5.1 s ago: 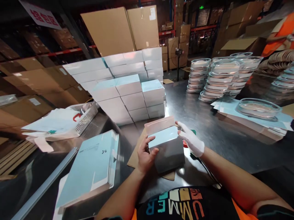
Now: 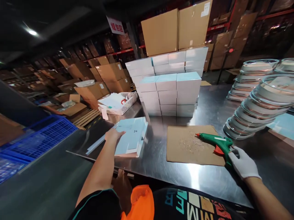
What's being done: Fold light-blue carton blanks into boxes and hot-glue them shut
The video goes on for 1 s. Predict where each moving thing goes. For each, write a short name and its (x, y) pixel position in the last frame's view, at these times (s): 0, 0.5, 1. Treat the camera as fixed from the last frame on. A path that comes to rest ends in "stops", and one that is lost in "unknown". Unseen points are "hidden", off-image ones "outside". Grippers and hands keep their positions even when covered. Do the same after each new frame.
light-blue carton blank: hidden (186, 142) (212, 137)

